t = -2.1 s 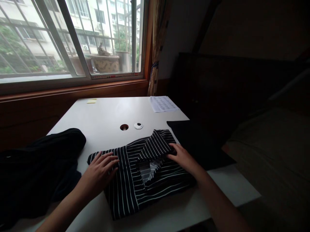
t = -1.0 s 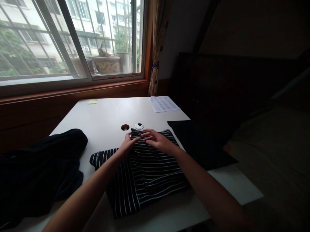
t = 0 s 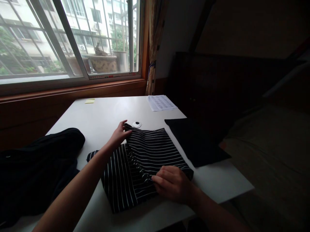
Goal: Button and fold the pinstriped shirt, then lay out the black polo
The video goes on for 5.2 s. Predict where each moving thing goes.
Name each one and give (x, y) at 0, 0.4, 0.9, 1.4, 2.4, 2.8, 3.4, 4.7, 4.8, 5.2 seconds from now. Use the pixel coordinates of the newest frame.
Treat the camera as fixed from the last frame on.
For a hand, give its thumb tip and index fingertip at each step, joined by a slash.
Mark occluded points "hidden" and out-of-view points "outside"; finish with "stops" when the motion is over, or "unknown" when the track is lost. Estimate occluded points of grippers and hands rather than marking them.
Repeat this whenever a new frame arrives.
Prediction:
black pinstriped shirt: (143, 166) (136, 164) (130, 171) (131, 173) (146, 155) (150, 152) (144, 160) (146, 167) (145, 167) (145, 170)
left hand: (133, 130)/(128, 121) (111, 130)/(105, 116) (100, 147)/(95, 134) (103, 149)/(97, 139) (125, 139)/(121, 129) (133, 111)/(126, 99) (109, 160)/(104, 143) (153, 137)/(150, 130) (149, 136)/(146, 137) (150, 151)/(148, 141)
right hand: (156, 183)/(152, 181) (125, 205)/(124, 203) (116, 216)/(121, 214) (147, 197)/(142, 190) (161, 171)/(157, 172) (192, 135)/(189, 137) (156, 191)/(156, 192) (159, 179)/(155, 173) (160, 172)/(156, 167) (160, 160)/(156, 156)

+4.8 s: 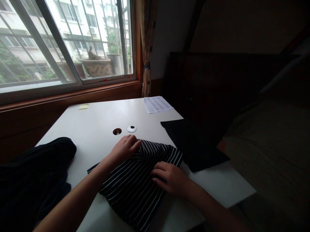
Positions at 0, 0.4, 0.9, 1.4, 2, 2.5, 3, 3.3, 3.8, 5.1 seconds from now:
black pinstriped shirt: (139, 177) (138, 180) (138, 180) (139, 174) (138, 173) (138, 177) (139, 174) (139, 177) (137, 178) (128, 174)
left hand: (142, 143)/(139, 143) (143, 159)/(142, 147) (146, 147)/(142, 146) (149, 133)/(146, 120) (146, 129)/(142, 119) (151, 136)/(157, 130) (156, 143)/(159, 134) (150, 139)/(154, 130) (127, 172)/(132, 157) (118, 216)/(123, 191)
right hand: (154, 182)/(151, 176) (155, 168)/(151, 163) (154, 162)/(149, 155) (150, 162)/(146, 153) (148, 181)/(143, 164) (151, 196)/(143, 173) (154, 231)/(139, 205) outside/(136, 229) (155, 189)/(149, 170) (150, 215)/(139, 186)

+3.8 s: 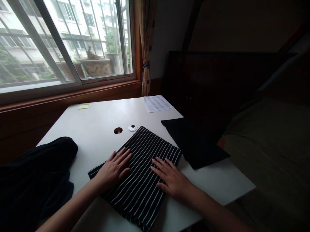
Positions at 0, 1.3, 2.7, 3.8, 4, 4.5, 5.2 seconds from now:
black pinstriped shirt: (139, 175) (130, 172) (132, 174) (131, 176) stops
left hand: (129, 170)/(134, 155) (122, 213)/(126, 188) (102, 154)/(102, 145) (107, 156)/(107, 144) (105, 156)/(107, 145) (105, 157)/(108, 147) (105, 157)/(109, 150)
right hand: (157, 186)/(150, 168) (153, 211)/(141, 183) (154, 144)/(156, 136) (157, 157)/(156, 146) stops

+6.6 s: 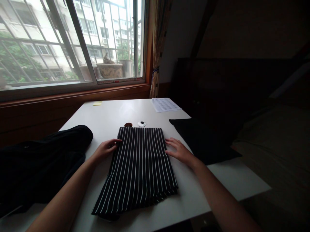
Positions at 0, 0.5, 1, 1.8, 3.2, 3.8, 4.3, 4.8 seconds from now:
left hand: (118, 146)/(121, 141) (118, 145)/(121, 142) (118, 146)/(122, 141) (118, 146)/(122, 141) (118, 146)/(122, 142) (118, 146)/(122, 142) (118, 146)/(122, 141) (134, 149)/(137, 138)
right hand: (166, 151)/(164, 142) (166, 152)/(164, 143) (166, 152)/(164, 143) (166, 152)/(164, 143) (166, 152)/(164, 142) (155, 159)/(152, 145) (146, 199)/(139, 174) (150, 202)/(139, 180)

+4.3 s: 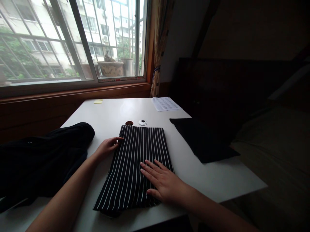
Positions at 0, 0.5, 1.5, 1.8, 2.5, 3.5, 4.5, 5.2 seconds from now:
black pinstriped shirt: (140, 166) (140, 167) (143, 163) (146, 162) (156, 158) (157, 157) (209, 130) (204, 137)
left hand: (119, 143)/(123, 139) (136, 147)/(139, 136) (136, 127)/(134, 122) (125, 125)/(125, 123) (131, 136)/(125, 131) (137, 151)/(130, 143) (194, 123)/(183, 109) (198, 135)/(180, 124)
right hand: (148, 194)/(140, 170) (151, 197)/(141, 176) (158, 193)/(146, 173) (170, 192)/(156, 171) (176, 146)/(175, 139) (175, 149)/(173, 141) (216, 115)/(215, 109) (222, 130)/(222, 126)

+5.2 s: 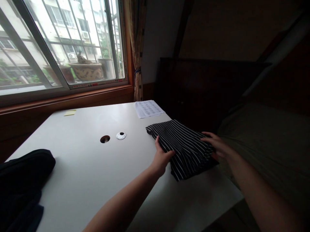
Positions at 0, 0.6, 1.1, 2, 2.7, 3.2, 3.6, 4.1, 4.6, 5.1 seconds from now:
black pinstriped shirt: (184, 148) (184, 156) (184, 153) (184, 151) (184, 151) (184, 153) (183, 154) (180, 152) stops
left hand: (176, 152)/(159, 137) (156, 133)/(144, 129) unknown
right hand: (201, 139)/(201, 133) (201, 143)/(202, 139) (198, 137)/(199, 131) (206, 143)/(208, 138) (208, 147)/(210, 142) (196, 142)/(197, 134) (165, 135)/(164, 129) (182, 138)/(182, 132) (199, 151)/(199, 146) (201, 152)/(201, 145)

